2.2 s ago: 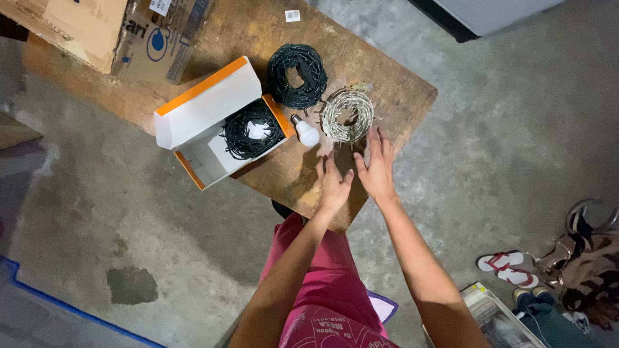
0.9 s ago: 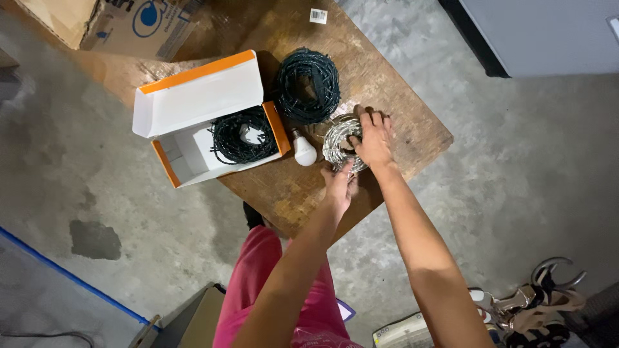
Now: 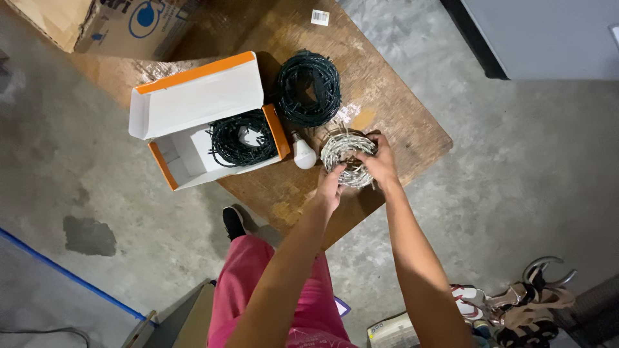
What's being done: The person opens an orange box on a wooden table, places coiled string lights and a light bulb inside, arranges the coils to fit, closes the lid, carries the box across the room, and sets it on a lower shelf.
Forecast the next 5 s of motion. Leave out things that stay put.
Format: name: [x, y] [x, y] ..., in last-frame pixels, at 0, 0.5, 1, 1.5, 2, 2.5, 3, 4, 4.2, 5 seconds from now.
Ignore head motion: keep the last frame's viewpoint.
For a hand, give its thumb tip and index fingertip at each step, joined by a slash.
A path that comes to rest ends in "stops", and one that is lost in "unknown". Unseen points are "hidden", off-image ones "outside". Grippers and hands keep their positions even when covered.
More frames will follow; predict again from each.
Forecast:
white string light coil: [349, 159] [355, 170] [321, 178] [257, 163] [215, 139] [222, 134] [218, 131] [224, 127] [220, 126] [215, 126]
left hand: [344, 165]/[337, 159] [349, 177]/[342, 163] [317, 187]/[308, 171] [256, 174]/[249, 162] [208, 146]/[213, 139] [212, 137]/[220, 139] [212, 136]/[219, 135] [217, 130]/[223, 124] [215, 130]/[219, 120] [210, 128]/[213, 124]
right hand: [355, 153]/[368, 139] [364, 161]/[371, 146] [329, 179]/[333, 159] [258, 163]/[264, 139] [211, 134]/[218, 120] [217, 128]/[232, 124] [207, 125]/[227, 109] [217, 115]/[224, 101] [219, 119]/[221, 102] [219, 137]/[218, 94]

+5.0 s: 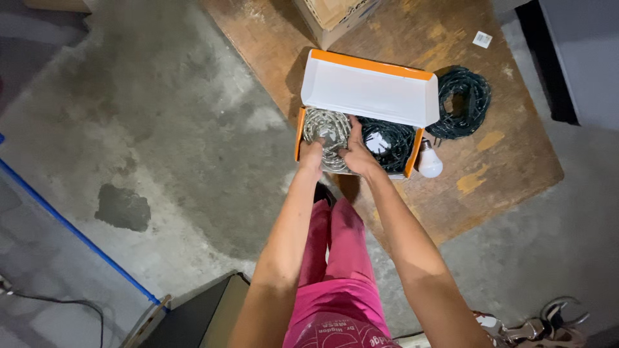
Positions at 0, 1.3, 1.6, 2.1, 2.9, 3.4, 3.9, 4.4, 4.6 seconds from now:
white string light coil: [327, 138] [326, 134] [327, 128] [327, 129] [328, 129] [330, 131] [327, 128] [327, 123] [324, 122]
left hand: [323, 139]/[320, 135] [314, 135]/[317, 141] [321, 130]/[314, 144] [339, 143]/[304, 142] [318, 153]/[304, 128] [319, 155]/[313, 138] [352, 163]/[333, 126] [345, 153]/[332, 134] [350, 145]/[333, 130]
right hand: [340, 152]/[352, 112] [345, 149]/[353, 113] [342, 152]/[354, 113] [336, 147]/[353, 111] [342, 146]/[356, 110] [339, 146]/[357, 112] [353, 142]/[349, 115] [350, 139]/[359, 122] [355, 141]/[354, 125]

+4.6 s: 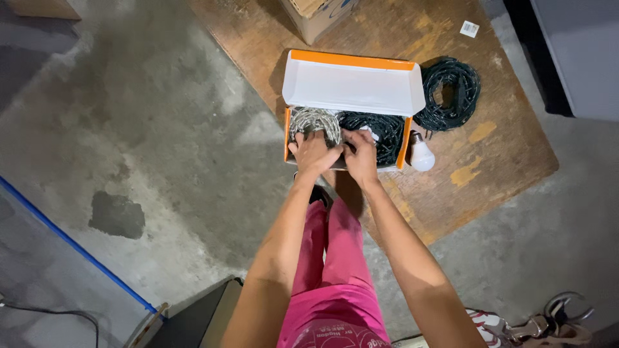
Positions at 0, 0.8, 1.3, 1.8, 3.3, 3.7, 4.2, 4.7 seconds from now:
white string light coil: [314, 129] [311, 127] [311, 127] [310, 122] [307, 119] stops
left hand: [341, 150]/[324, 135] [341, 145]/[320, 133] [338, 144]/[320, 131] [335, 144]/[319, 128] [328, 140]/[318, 125] stops
right hand: [346, 146]/[344, 130] [346, 147]/[360, 124] [344, 148]/[358, 119] [339, 143]/[358, 114] [341, 149]/[337, 141] [337, 157]/[337, 141] [338, 155]/[340, 139] [339, 151]/[340, 138]

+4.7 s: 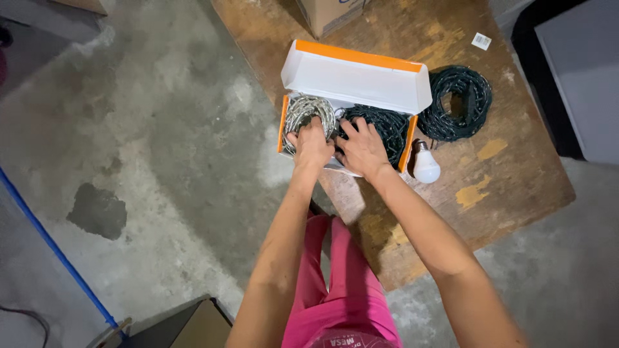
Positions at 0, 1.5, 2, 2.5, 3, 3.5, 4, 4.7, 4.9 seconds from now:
white string light coil: [309, 120] [312, 129] [315, 131] [316, 135] [314, 136] [317, 138] [315, 136] [307, 143] [307, 143]
left hand: [330, 142]/[319, 129] [303, 146]/[320, 106] [302, 147]/[320, 109] [308, 153]/[327, 114] [300, 160]/[305, 127] [298, 155]/[307, 132] [297, 149]/[307, 132] [349, 162]/[367, 125] [351, 159]/[371, 121]
right hand: [340, 155]/[342, 143] [327, 154]/[333, 113] [328, 151]/[333, 116] [331, 153]/[336, 118] [321, 164]/[336, 119] [318, 168]/[338, 121] [320, 168]/[335, 126] [352, 169]/[383, 129] [353, 169]/[385, 132]

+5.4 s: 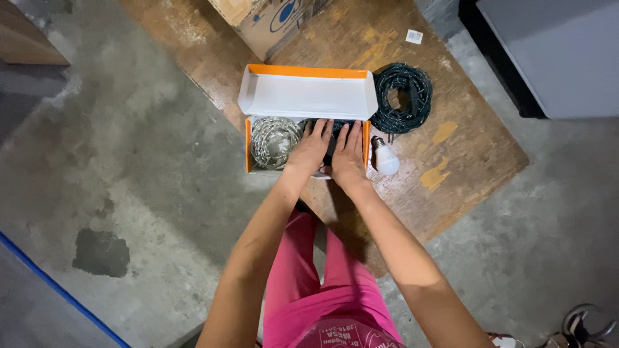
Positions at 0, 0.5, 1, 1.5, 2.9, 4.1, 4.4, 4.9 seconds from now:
dark green string light coil: [399, 98] [399, 98] [399, 98] [399, 98] [399, 98] [428, 100] stops
dark green string light coil: [332, 144] [331, 149] [329, 150] [326, 154] [348, 141] stops
left hand: [319, 153]/[331, 117] [318, 162]/[328, 125] [320, 159]/[325, 136] [316, 171]/[322, 154] [317, 169]/[319, 152] [441, 135]/[407, 124] [434, 120]/[400, 115] [431, 110]/[400, 119]
right hand: [324, 169]/[349, 126] [324, 171]/[350, 132] [337, 171]/[344, 141] [331, 180]/[344, 157] [337, 179]/[346, 153] [458, 120]/[472, 96] [453, 100]/[473, 82] [442, 98]/[459, 80]

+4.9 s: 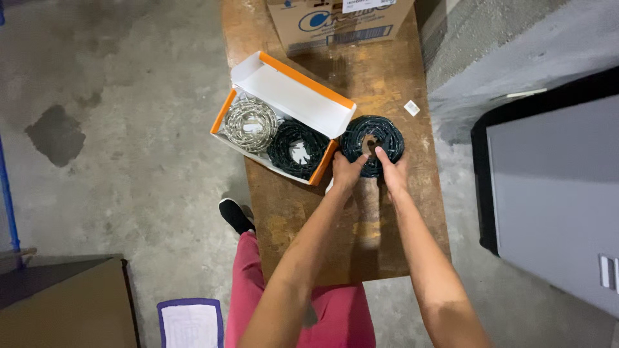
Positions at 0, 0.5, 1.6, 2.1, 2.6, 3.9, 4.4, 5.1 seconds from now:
dark green string light coil: [371, 146] [372, 145] [386, 146] [386, 170] [335, 181] [289, 164] [285, 166] [277, 166]
left hand: [367, 156]/[342, 153] [366, 159]/[342, 152] [373, 164]/[352, 150] [365, 197]/[350, 170] [307, 214]/[294, 186] [254, 155]/[264, 135] [261, 148]/[277, 130] [256, 153]/[267, 135]
right hand: [379, 150]/[398, 147] [372, 151]/[382, 147] [385, 154]/[401, 148] [380, 186]/[400, 178] [323, 209]/[345, 194] [275, 190]/[281, 189] [276, 187]/[272, 185] [256, 195]/[300, 149]

